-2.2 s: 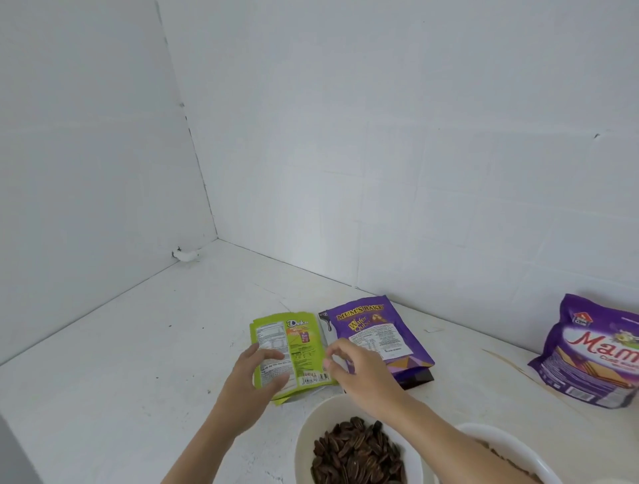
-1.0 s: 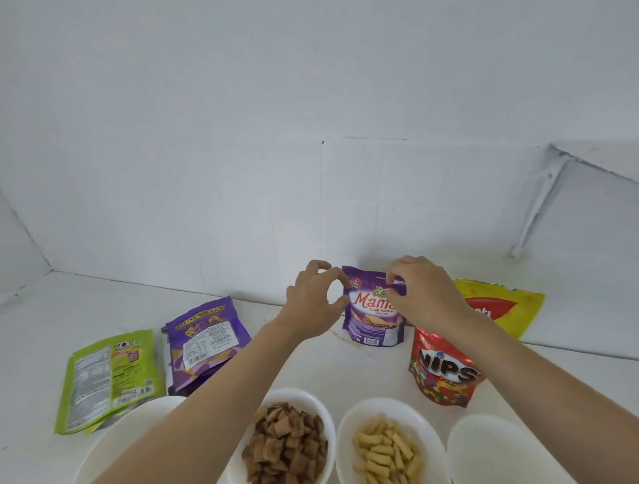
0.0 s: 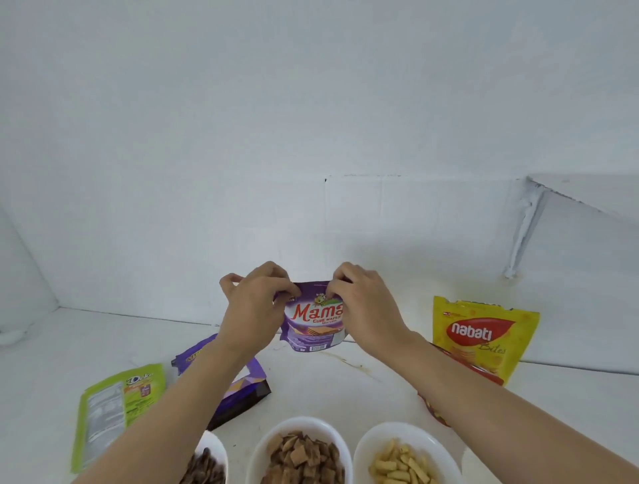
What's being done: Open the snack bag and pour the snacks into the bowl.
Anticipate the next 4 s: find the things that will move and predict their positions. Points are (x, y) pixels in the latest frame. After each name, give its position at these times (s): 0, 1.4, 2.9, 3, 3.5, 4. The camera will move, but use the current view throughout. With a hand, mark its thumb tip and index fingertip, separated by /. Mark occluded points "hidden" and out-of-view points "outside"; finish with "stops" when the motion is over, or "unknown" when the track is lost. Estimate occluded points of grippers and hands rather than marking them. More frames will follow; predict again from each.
purple Mama wafer bag: (316, 317) outside outside outside outside outside
left hand: (283, 290)/(297, 295) outside outside outside outside outside
right hand: (333, 306)/(331, 295) outside outside outside outside outside

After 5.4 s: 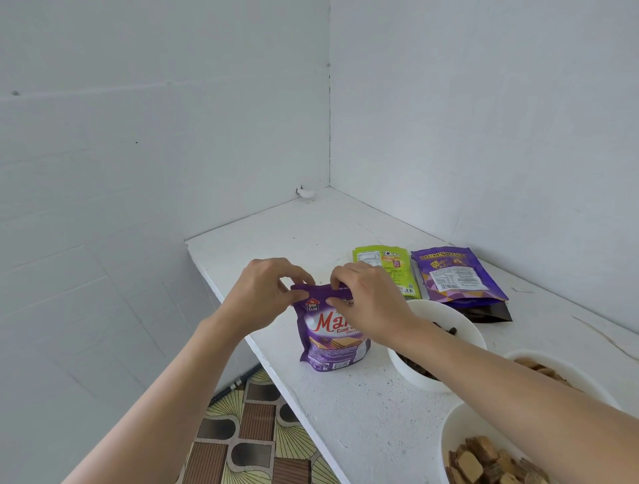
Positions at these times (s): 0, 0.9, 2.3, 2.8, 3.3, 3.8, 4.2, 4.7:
purple Mama wafer bag: (332, 328) (335, 331) (340, 346) (339, 349) (338, 353) (332, 350) (325, 342) (326, 348)
left hand: (303, 291)/(311, 283) (315, 293)/(323, 290) (332, 304)/(332, 305) (322, 312)/(328, 309) (322, 313)/(326, 312) (316, 314)/(331, 308) (307, 292)/(321, 297) (312, 291)/(336, 292)
right hand: (326, 298)/(335, 288) (327, 296)/(333, 289) (340, 301)/(339, 303) (338, 304)/(334, 305) (346, 303)/(338, 311) (330, 314)/(328, 308) (343, 316)/(343, 313) (333, 328)/(334, 319)

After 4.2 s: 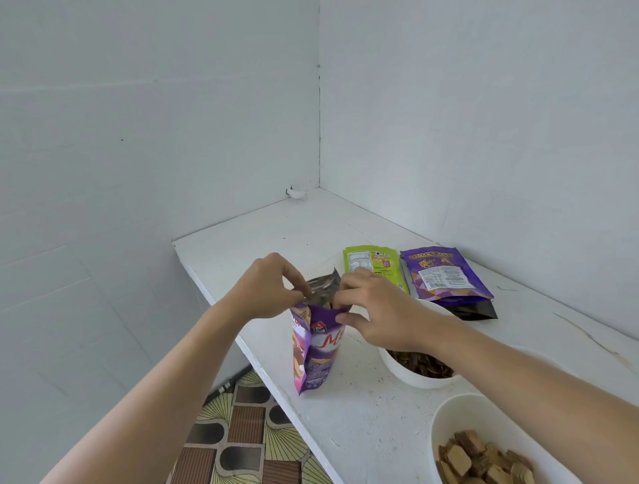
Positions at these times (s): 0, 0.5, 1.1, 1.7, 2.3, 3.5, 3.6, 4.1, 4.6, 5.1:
purple Mama wafer bag: (316, 341) (317, 347) (323, 341) (330, 342) (354, 337) (610, 365) outside outside outside outside
left hand: (298, 292)/(312, 296) (303, 290)/(327, 291) (300, 288)/(322, 290) (317, 316)/(323, 313) (332, 285)/(337, 267) (570, 315)/(580, 334) (620, 340)/(616, 355) outside outside outside
right hand: (335, 315)/(334, 312) (325, 326)/(325, 318) (340, 328)/(331, 315) (352, 320)/(341, 315) (364, 289)/(361, 288) outside outside outside outside outside

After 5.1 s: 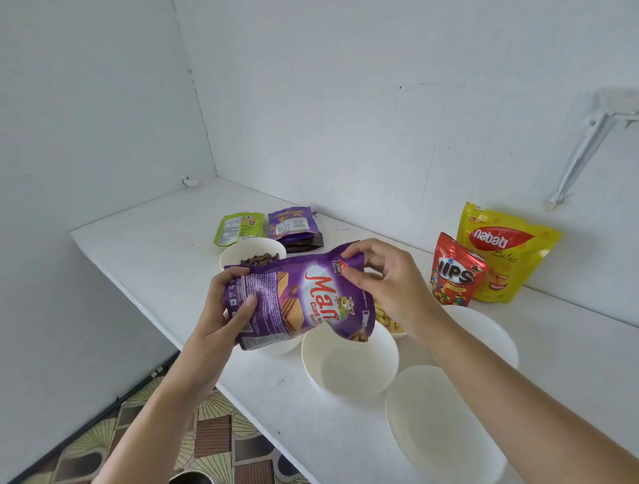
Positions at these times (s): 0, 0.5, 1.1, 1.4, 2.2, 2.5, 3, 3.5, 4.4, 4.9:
purple Mama wafer bag: (302, 297) (304, 307) (322, 291) (332, 311) (329, 293) (335, 302) (333, 285) (335, 279) (336, 287) (326, 278)
left hand: (255, 294)/(250, 273) (266, 284)/(271, 262) (300, 261)/(306, 237) (324, 275)/(333, 249) (307, 253)/(306, 248) (318, 260)/(317, 253) (314, 265)/(312, 234) (310, 252)/(315, 242) (313, 295)/(312, 244) (334, 306)/(320, 272)
right hand: (344, 267)/(346, 258) (354, 297)/(359, 289) (365, 306)/(373, 302) (361, 327)/(371, 317) (364, 311)/(374, 308) (366, 320)/(376, 314) (370, 308)/(379, 303) (371, 305)/(382, 300) (366, 311)/(381, 304) (362, 304)/(375, 298)

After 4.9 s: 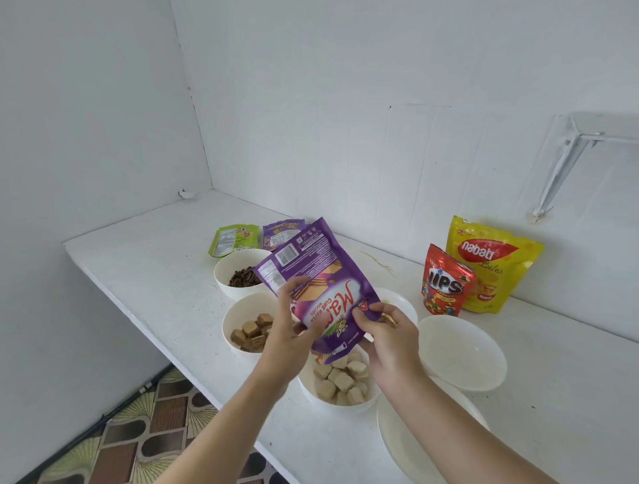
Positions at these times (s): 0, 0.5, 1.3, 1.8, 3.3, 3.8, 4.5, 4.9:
purple Mama wafer bag: (318, 286) (322, 271) (340, 267) (344, 287) (346, 305) (350, 318) (276, 257) (218, 228)
left hand: (326, 314)/(312, 280) (326, 299)/(312, 265) (333, 295)/(328, 259) (333, 308)/(336, 281) (316, 263)/(321, 257) (317, 272)/(324, 259) (227, 215)/(225, 197) (164, 214)/(173, 194)
right hand: (353, 313)/(366, 307) (350, 308)/(365, 297) (345, 310)/(359, 289) (350, 322)/(363, 310) (370, 266)/(382, 264) (367, 253)/(368, 254) (295, 239)/(320, 220) (232, 220)/(248, 213)

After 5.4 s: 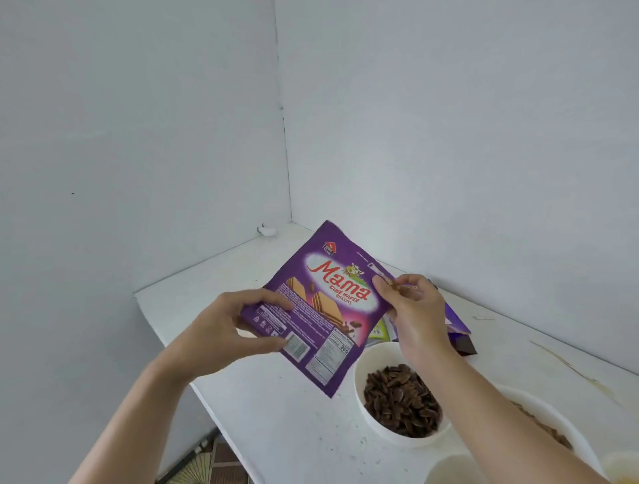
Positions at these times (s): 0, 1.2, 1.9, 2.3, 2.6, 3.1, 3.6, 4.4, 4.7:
purple Mama wafer bag: (321, 304) (286, 360) stops
red Nips candy bag: outside outside outside outside outside outside (527, 332) (318, 415) (315, 418)
left hand: (284, 339)/(287, 307) (306, 326)/(305, 324) outside outside outside outside (560, 303)/(570, 296) (290, 400)/(290, 382) (291, 405)/(290, 391)
right hand: (376, 279)/(391, 283) (343, 313)/(342, 304) outside outside outside outside outside (340, 385)/(333, 372) (321, 392)/(318, 379)

